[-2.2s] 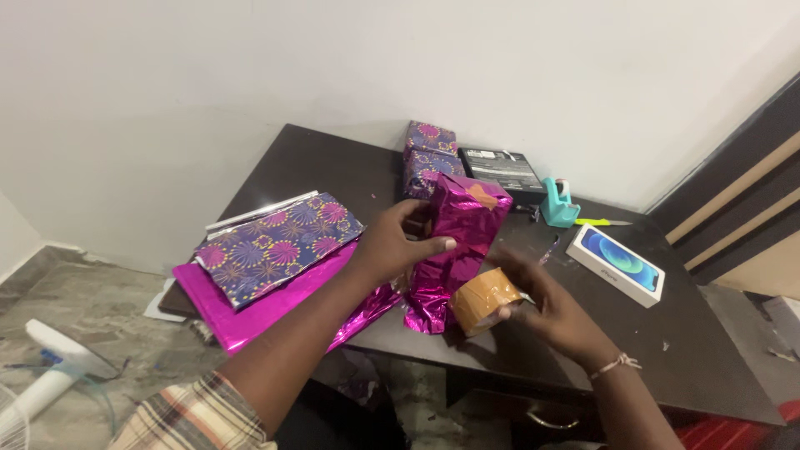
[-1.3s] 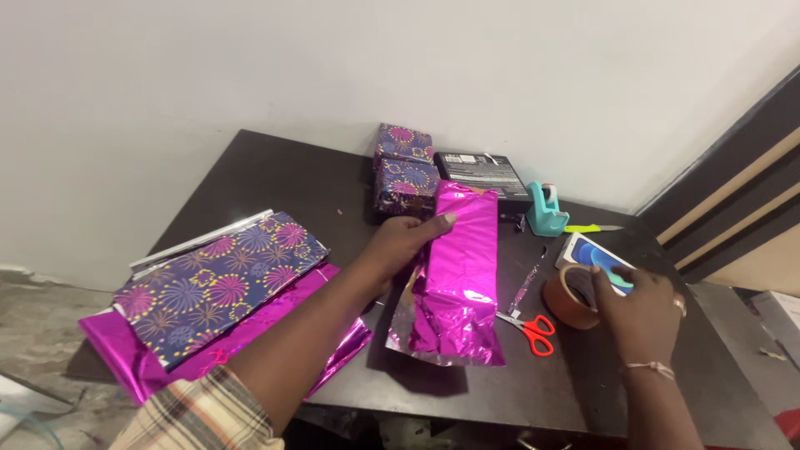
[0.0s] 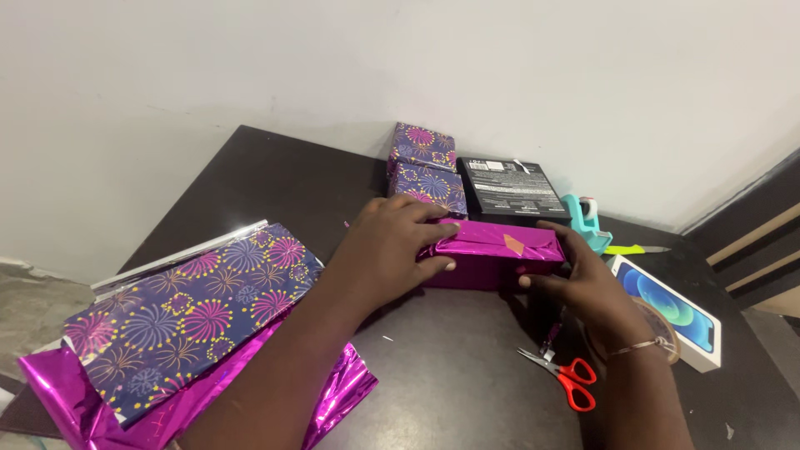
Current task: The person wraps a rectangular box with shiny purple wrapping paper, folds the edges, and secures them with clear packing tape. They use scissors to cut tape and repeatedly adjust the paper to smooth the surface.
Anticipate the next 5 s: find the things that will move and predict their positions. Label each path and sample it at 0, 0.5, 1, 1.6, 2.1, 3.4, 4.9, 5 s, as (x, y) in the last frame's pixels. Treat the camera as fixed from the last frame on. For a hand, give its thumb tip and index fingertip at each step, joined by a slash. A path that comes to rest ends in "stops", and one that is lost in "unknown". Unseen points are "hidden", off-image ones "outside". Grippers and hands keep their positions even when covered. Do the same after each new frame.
box wrapped in shiny purple paper: (481, 254) (463, 260) (457, 257) (453, 258) (449, 259) (480, 254) (499, 256) (499, 257)
roll of brown packing tape: (650, 331) (650, 331) (650, 331) (650, 331) (650, 331) (650, 331) (645, 300) (603, 301)
left hand: (452, 267)/(453, 228) (427, 241)/(431, 219) (437, 252)/(423, 237) (407, 244)/(415, 230) (428, 234)/(378, 265) (463, 260)/(457, 241) (459, 262)/(477, 240) (462, 265)/(481, 244)
right hand: (528, 285)/(539, 229) (484, 281)/(485, 247) (455, 279)/(455, 245) (464, 270)/(454, 244) (463, 269)/(454, 243) (470, 265)/(496, 213) (684, 318)/(663, 300) (662, 304)/(627, 288)

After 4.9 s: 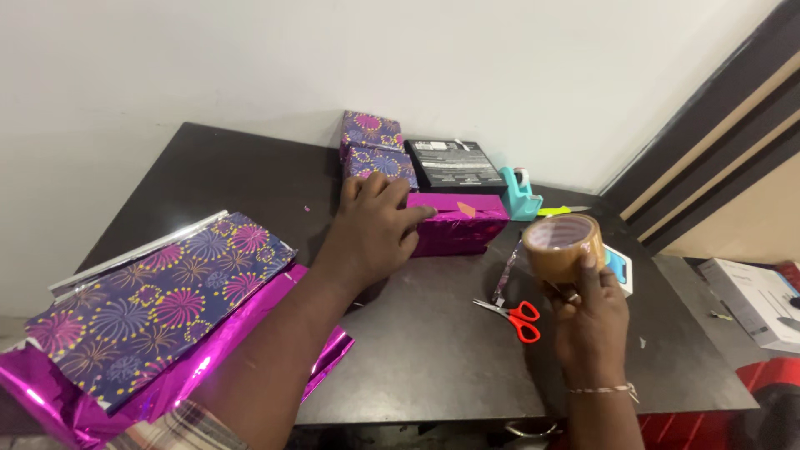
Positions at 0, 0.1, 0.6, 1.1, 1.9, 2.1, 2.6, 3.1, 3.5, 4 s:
box wrapped in shiny purple paper: (448, 224) (447, 224) (444, 219) (444, 212) (413, 211) stops
roll of brown packing tape: (564, 247) (533, 252) (470, 268) (458, 259) (470, 269) (463, 262) (467, 259) (460, 264) (460, 260) (455, 278)
left hand: (414, 234)/(428, 212) (417, 236)/(432, 216) (410, 232)/(418, 222) (424, 231)/(427, 211) (448, 303)/(460, 272) (462, 295)/(442, 289) (459, 291)/(444, 276) (464, 274)/(450, 261) (465, 288)/(457, 265) (469, 257)/(454, 256)
right hand: (594, 260)/(579, 250) (578, 251)/(553, 243) (502, 282)/(491, 266) (470, 287)/(463, 276) (485, 288)/(483, 267) (475, 293)/(472, 274) (481, 285)/(493, 269) (482, 286)/(487, 279) (478, 288)/(477, 293) (469, 292)/(483, 291)

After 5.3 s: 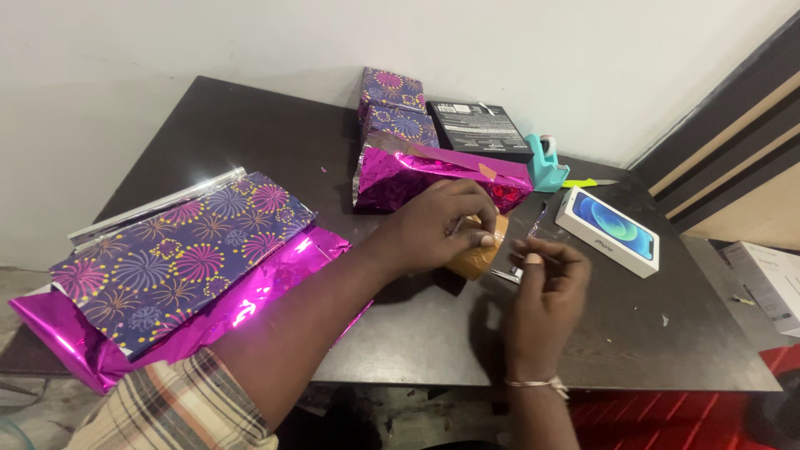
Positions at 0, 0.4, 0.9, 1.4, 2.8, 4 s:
roll of brown packing tape: (476, 249) (472, 257) (473, 257) (477, 258) (487, 256) (494, 285)
orange-handled scissors: (510, 275) (533, 285) (559, 274) (566, 292) (534, 257) (565, 286)
left hand: (488, 244)/(488, 228) (500, 236)/(486, 226) (499, 223)/(482, 215) (501, 234)/(480, 219) (510, 237)/(495, 225) (510, 264)/(518, 250)
right hand: (533, 257)/(541, 247) (552, 291)/(545, 275) (579, 288)/(578, 288) (568, 311)/(568, 302) (511, 275)/(539, 240) (574, 323)/(597, 287)

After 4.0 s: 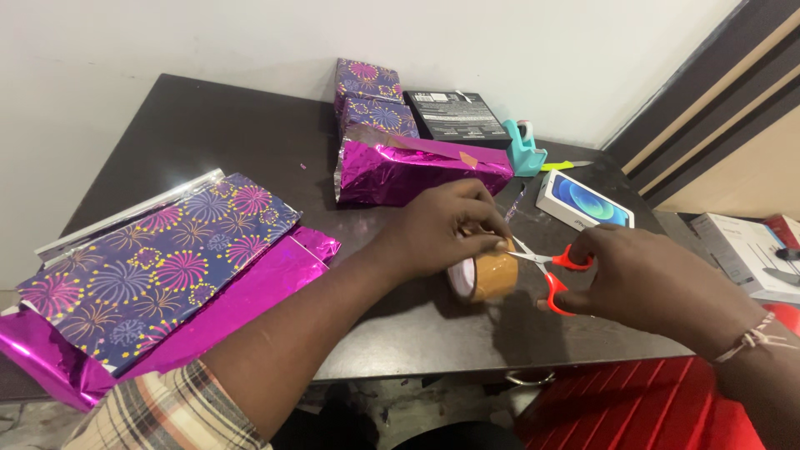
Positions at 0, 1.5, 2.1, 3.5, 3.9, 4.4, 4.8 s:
box wrapped in shiny purple paper: (419, 169) (419, 169) (419, 169) (442, 173) (445, 171) (445, 174) (438, 174)
orange-handled scissors: (550, 267) (562, 262) (547, 249) stops
small piece of brown tape: hidden (506, 237) (507, 237) (496, 163) (448, 134) (434, 151) (434, 146)
left hand: (498, 250)/(504, 236) (500, 245)/(503, 227) (496, 251)/(502, 227) (426, 180)/(425, 128) (428, 181)/(426, 154) (433, 179)/(418, 153) (403, 160)/(402, 134)
right hand: (560, 302)/(580, 267) (572, 273)/(573, 276) (548, 245)/(547, 231) (506, 170)/(507, 136) (460, 139)/(463, 104) (434, 157)/(452, 120) (433, 150)/(447, 115)

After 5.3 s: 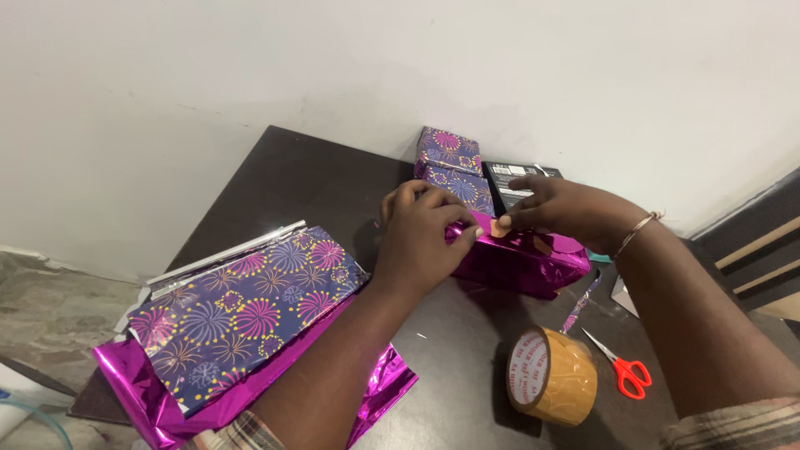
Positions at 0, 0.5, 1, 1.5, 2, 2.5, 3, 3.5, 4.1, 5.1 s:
box wrapped in shiny purple paper: (502, 254) (503, 258) (500, 258) (503, 260) (501, 258) (493, 258) (497, 261) (482, 251) (479, 204) (480, 208)
left hand: (476, 233)/(468, 222) (478, 237)/(469, 225) (476, 236)/(467, 226) (476, 237)/(465, 228) (476, 238)/(466, 228) (471, 237)/(462, 229) (468, 234)/(463, 225) (459, 216)/(455, 198) (454, 205)/(417, 154) (478, 225)/(456, 175)
right hand: (496, 226)/(513, 187) (492, 236)/(523, 182) (500, 235)/(516, 215) (493, 227)/(517, 205) (502, 238)/(532, 207) (490, 239)/(523, 203) (484, 252)/(519, 194) (490, 266)/(490, 215) (507, 218)/(519, 167) (525, 187)/(535, 185)

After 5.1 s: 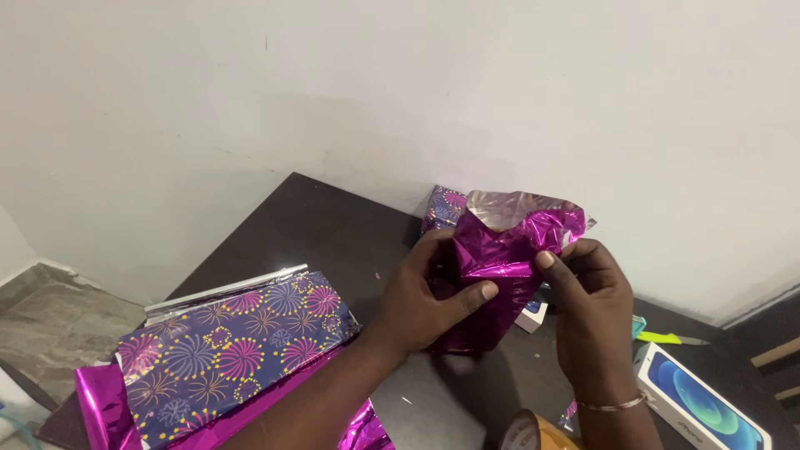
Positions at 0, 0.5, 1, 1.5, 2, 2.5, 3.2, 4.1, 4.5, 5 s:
box wrapped in shiny purple paper: (496, 273) (496, 275) (488, 263) (458, 276) (422, 299) (501, 250) (491, 254) (505, 240) (501, 254) (512, 261)
folded firework-pattern wrapping paper: (234, 352) (234, 352) (234, 352) (234, 352) (234, 352) (244, 331) (249, 339) (286, 249) (269, 254) (269, 254)
folded shiny purple wrapping paper: (244, 419) (244, 419) (244, 419) (244, 419) (244, 419) (280, 429) (270, 426) (261, 328) (217, 328) (217, 328)
left hand: (492, 291)/(474, 238) (475, 276)/(470, 230) (383, 168)/(416, 181) (301, 190)/(342, 218) (253, 134)/(294, 154) (319, 361)/(288, 293) (200, 357)/(134, 320) (257, 200)/(208, 148) (539, 198)/(510, 136) (496, 188)/(473, 161)
right hand: (545, 256)/(556, 255) (535, 274)/(525, 235) (512, 253)/(522, 238) (496, 285)/(504, 234) (441, 334)/(469, 239) (542, 268)/(532, 226) (521, 246)/(529, 218) (528, 236)/(577, 201) (517, 259)/(575, 213) (537, 270)/(564, 231)

